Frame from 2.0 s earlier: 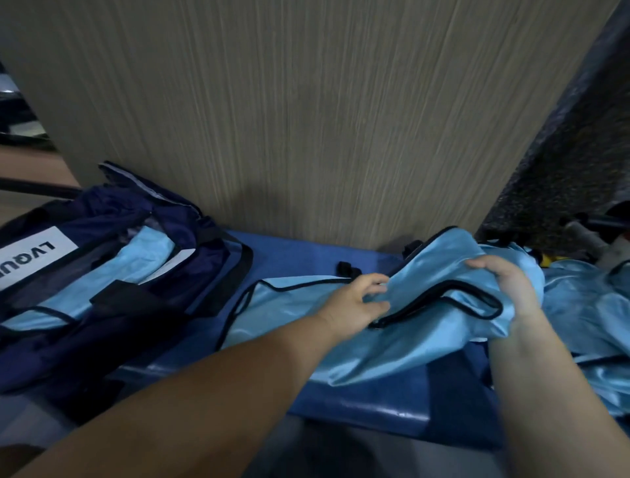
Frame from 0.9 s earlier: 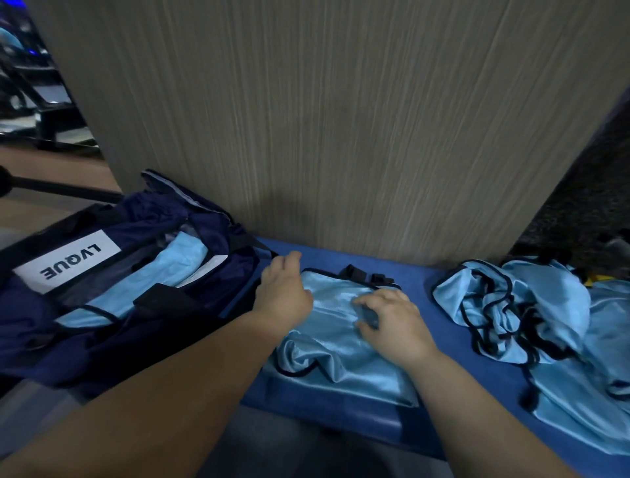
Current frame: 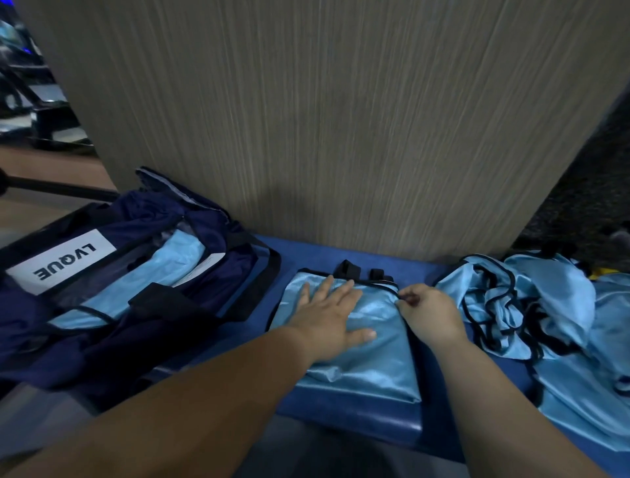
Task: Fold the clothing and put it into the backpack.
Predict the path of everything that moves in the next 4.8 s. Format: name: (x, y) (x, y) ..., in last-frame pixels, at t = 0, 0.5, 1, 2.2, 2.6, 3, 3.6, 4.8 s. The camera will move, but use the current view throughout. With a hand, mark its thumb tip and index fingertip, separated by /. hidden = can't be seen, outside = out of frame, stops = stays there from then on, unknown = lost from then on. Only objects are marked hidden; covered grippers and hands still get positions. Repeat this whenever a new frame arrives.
light blue sports bib with black trim: (352, 340) (354, 336) (352, 335) (336, 322) (335, 312) (342, 308) (342, 319) (343, 319)
left hand: (373, 330)/(361, 287) (376, 354)/(364, 288) (373, 353)/(352, 284) (281, 393)/(299, 350) (284, 338)/(294, 329) (293, 304)/(292, 309) (298, 322)/(285, 319) (286, 299)/(284, 301)
right hand: (399, 301)/(398, 296) (406, 278)/(397, 279) (398, 271)/(401, 268) (413, 371)/(391, 356) (389, 352)/(388, 347) (406, 313)/(408, 325) (403, 320)/(414, 324) (401, 310)/(403, 321)

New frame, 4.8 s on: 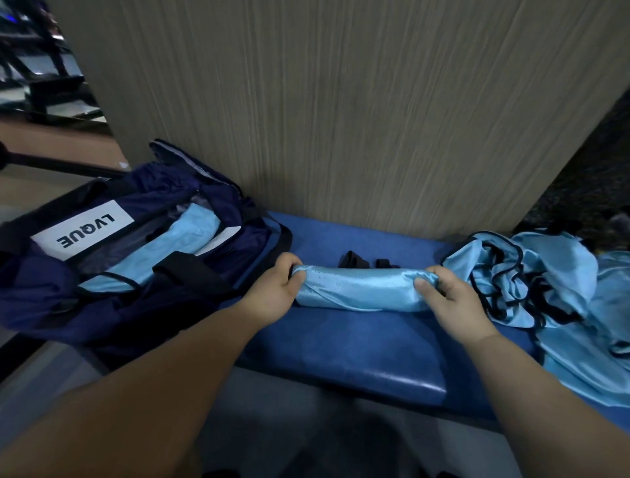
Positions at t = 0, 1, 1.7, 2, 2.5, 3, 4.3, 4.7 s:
light blue sports bib with black trim: (359, 289) (373, 300) (374, 292) (374, 288) (374, 288) (278, 236) (175, 244) (185, 243)
left hand: (304, 269)/(302, 271) (356, 320)/(355, 272) (370, 298)/(355, 272) (381, 296)/(351, 282) (387, 295)/(363, 286) (265, 199)/(247, 228) (158, 224)/(162, 206) (179, 240)/(178, 218)
right hand: (414, 281)/(417, 291) (404, 277)/(407, 290) (404, 265)/(410, 266) (403, 260)/(411, 256) (411, 253)/(394, 260) (285, 213)/(286, 214) (165, 228)/(172, 212) (180, 229)/(184, 224)

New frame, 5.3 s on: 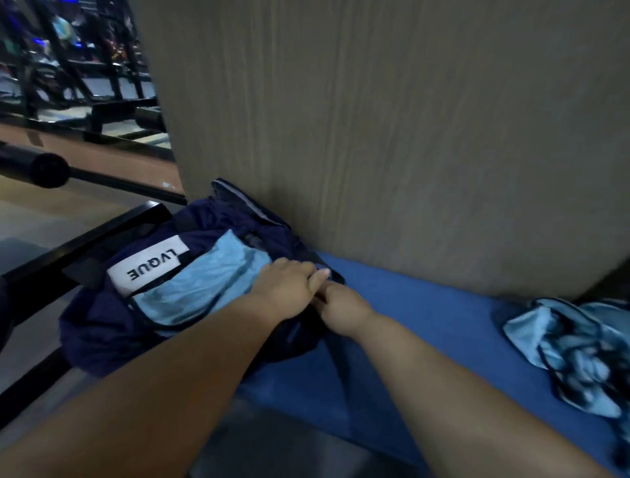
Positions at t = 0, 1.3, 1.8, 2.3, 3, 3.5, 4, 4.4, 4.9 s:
light blue sports bib with black trim: (571, 355) (546, 359) (514, 365) (495, 348) (469, 343) (469, 331) (452, 330) (465, 335) (451, 332)
left hand: (324, 268)/(310, 280) (572, 345)/(553, 348) (443, 302)/(446, 308) (404, 287)/(399, 300) (501, 383)/(469, 328) (407, 320)/(416, 294) (598, 400)/(582, 334) (547, 333)/(530, 322) (471, 275)/(447, 277)
right hand: (310, 297)/(306, 295) (616, 395)/(600, 375) (606, 398)/(615, 382) outside (587, 412)/(606, 363) outside (594, 398)/(595, 346) (572, 401)/(577, 354) (628, 371)/(627, 362)

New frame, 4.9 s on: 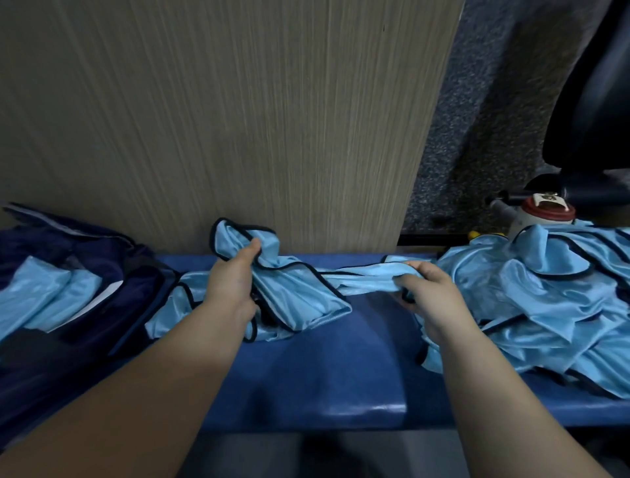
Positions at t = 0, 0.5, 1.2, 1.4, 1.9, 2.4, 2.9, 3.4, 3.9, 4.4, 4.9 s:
light blue sports bib with black trim: (290, 294) (307, 297) (307, 305) (305, 305) (298, 310) (314, 297) (317, 301) (337, 307) (324, 309) (344, 297) (350, 300)
left hand: (260, 236)/(255, 244) (233, 226)/(248, 249) (295, 269)/(280, 277) (310, 341)/(290, 304) (270, 346)/(284, 275) (246, 283)/(246, 264) (287, 258)/(296, 261) (349, 293)/(344, 256) (290, 300)/(273, 282) (294, 285)/(296, 287) (291, 281)/(288, 279)
right hand: (395, 279)/(391, 272) (430, 261)/(431, 263) (379, 277)/(411, 240) (354, 297)/(365, 256) (360, 304)/(348, 297) (410, 287)/(398, 279) (367, 283)/(355, 278) (365, 263)/(362, 264) (342, 280)/(351, 252) (420, 283)/(406, 249) (353, 284)/(356, 294)

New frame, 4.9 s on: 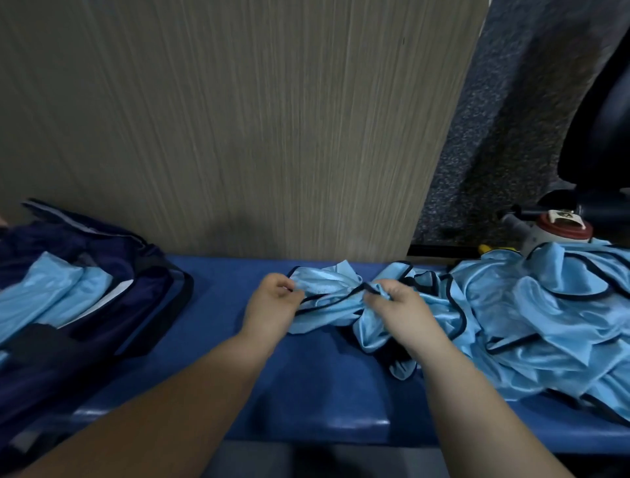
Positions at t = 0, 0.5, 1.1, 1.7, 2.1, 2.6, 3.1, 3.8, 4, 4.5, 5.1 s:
light blue sports bib with black trim: (359, 310) (361, 317) (360, 312) (391, 301) (410, 304) (400, 305) (368, 292) (359, 319) (348, 297) (303, 298) (334, 301)
left hand: (300, 288)/(297, 286) (317, 319)/(305, 324) (309, 282)/(313, 252) (336, 289)/(323, 276) (352, 298)/(327, 275) (329, 272)/(333, 275) (229, 220)/(230, 214) (373, 249)/(374, 253) (344, 206)/(354, 205) (229, 166)/(230, 182) (353, 224)/(368, 210)
right hand: (363, 295)/(365, 305) (397, 291)/(393, 262) (338, 311)/(339, 311) (471, 254)/(450, 238) (522, 236)/(494, 229) (474, 261)/(495, 254) (510, 258)/(563, 252) (381, 253)/(376, 222) (346, 295)/(363, 242) (355, 342)/(372, 331) (359, 262)/(377, 222)

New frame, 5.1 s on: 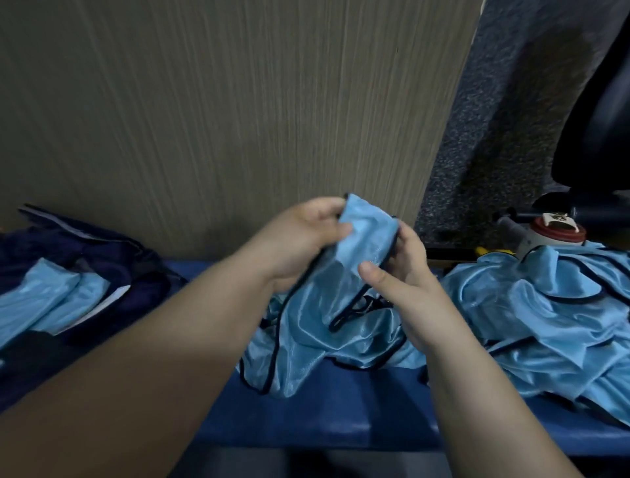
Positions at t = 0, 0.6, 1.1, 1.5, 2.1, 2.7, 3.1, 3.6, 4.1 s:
light blue sports bib with black trim: (330, 306) (391, 310) (363, 329) (351, 323) (346, 309) (334, 353) (339, 342) (338, 344) (341, 348)
left hand: (348, 228)/(363, 215) (339, 326)/(327, 298) (311, 302)/(327, 293) (307, 292)/(314, 290) (310, 227)/(312, 231) (348, 283)/(366, 259) (334, 287)/(334, 269) (330, 260)/(345, 251) (344, 296)/(326, 282)
right hand: (355, 267)/(372, 227) (519, 236)/(524, 223) (374, 276)/(386, 260) (372, 289)/(372, 292) (371, 292)/(406, 312) (340, 294)/(345, 289) (376, 292)/(371, 258) (380, 275)/(353, 271) (377, 273)/(371, 261)

